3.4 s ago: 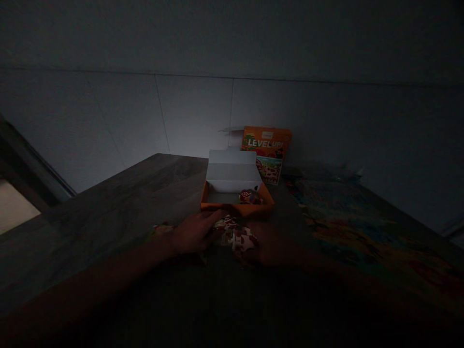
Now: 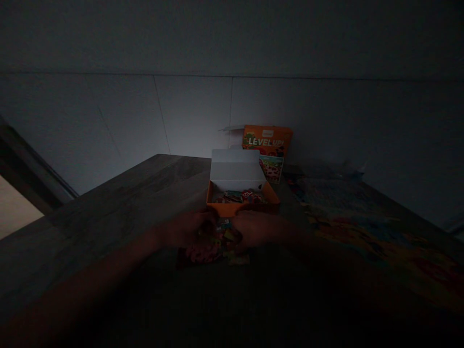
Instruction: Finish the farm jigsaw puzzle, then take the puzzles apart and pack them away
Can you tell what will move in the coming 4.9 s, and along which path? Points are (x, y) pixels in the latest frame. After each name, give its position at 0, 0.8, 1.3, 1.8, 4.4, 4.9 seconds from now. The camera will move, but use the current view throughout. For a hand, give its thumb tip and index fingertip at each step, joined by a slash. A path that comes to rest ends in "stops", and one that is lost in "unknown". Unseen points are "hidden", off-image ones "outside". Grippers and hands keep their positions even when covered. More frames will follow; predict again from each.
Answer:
bunch of pink and green farm puzzle pieces: (214, 245) (224, 244) (225, 244) (225, 230) (223, 247) (220, 223)
left hand: (211, 245)/(221, 228) (219, 249)/(228, 231) (219, 251)/(228, 233) (220, 228)/(228, 216) unknown
right hand: (236, 254)/(239, 243) (241, 257)/(235, 237) (235, 256)/(233, 238) (231, 234)/(232, 223) (227, 262)/(231, 250) (221, 235)/(219, 220)

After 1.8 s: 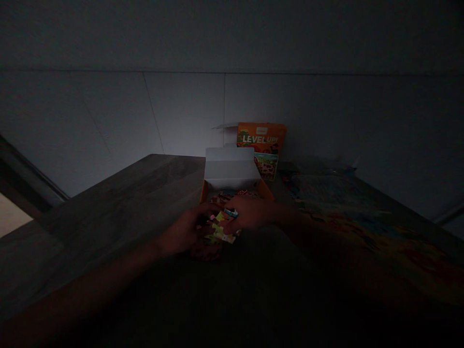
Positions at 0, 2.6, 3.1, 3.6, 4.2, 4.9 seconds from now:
bunch of pink and green farm puzzle pieces: (219, 230) (217, 247) (214, 223) (221, 241) (222, 259) (215, 263)
right hand: (225, 234)/(227, 222) (220, 263)/(225, 249) (215, 235)/(213, 220) (227, 254)/(216, 221) (226, 276)/(228, 258) (217, 274)/(216, 264)

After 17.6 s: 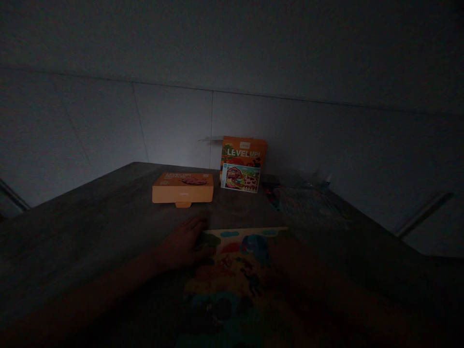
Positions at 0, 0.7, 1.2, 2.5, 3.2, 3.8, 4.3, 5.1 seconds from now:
jungle animal jigsaw puzzle: (243, 288) (232, 280) (223, 281) (223, 281) (223, 281) (223, 281) (223, 281) (210, 277)
small stack of jungle puzzle pieces: (212, 239) (204, 225) (200, 229) (195, 215) (202, 221) (198, 217) (195, 213) (208, 226)
left hand: (212, 251)/(210, 227) (203, 232)/(203, 219) (201, 236)/(198, 222) (196, 219)/(200, 205) (201, 224)/(203, 220) (198, 219)/(199, 216) (195, 215)/(196, 210) (205, 235)/(211, 224)
right hand: (258, 272)/(263, 255) (218, 216)/(220, 216) (221, 225)/(220, 224) (216, 224)/(217, 221) (219, 226)/(214, 210) (208, 228)/(205, 226) (200, 234)/(190, 227) (216, 224)/(209, 216)

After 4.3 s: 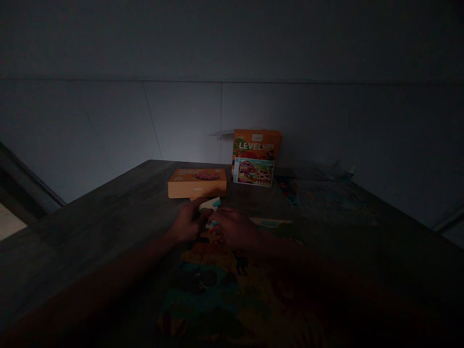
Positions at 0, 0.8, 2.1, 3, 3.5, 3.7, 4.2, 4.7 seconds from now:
jungle animal jigsaw puzzle: (239, 275) (231, 271) stops
small stack of jungle puzzle pieces: (210, 208) (223, 221) (224, 217) (225, 219) (224, 219) (221, 218) (218, 212) (226, 221)
left hand: (210, 210)/(211, 204) (222, 229)/(227, 219) (219, 223)/(225, 213) (218, 228)/(224, 214) (218, 223)/(223, 213) (217, 221)/(222, 212) (212, 217)/(218, 207) (221, 225)/(228, 220)
right hand: (216, 228)/(206, 222) (231, 218)/(224, 210) (230, 219)/(226, 207) (232, 216)/(231, 208) (235, 217)/(231, 208) (235, 228)/(243, 218) (236, 224)/(239, 211) (226, 227)/(233, 219)

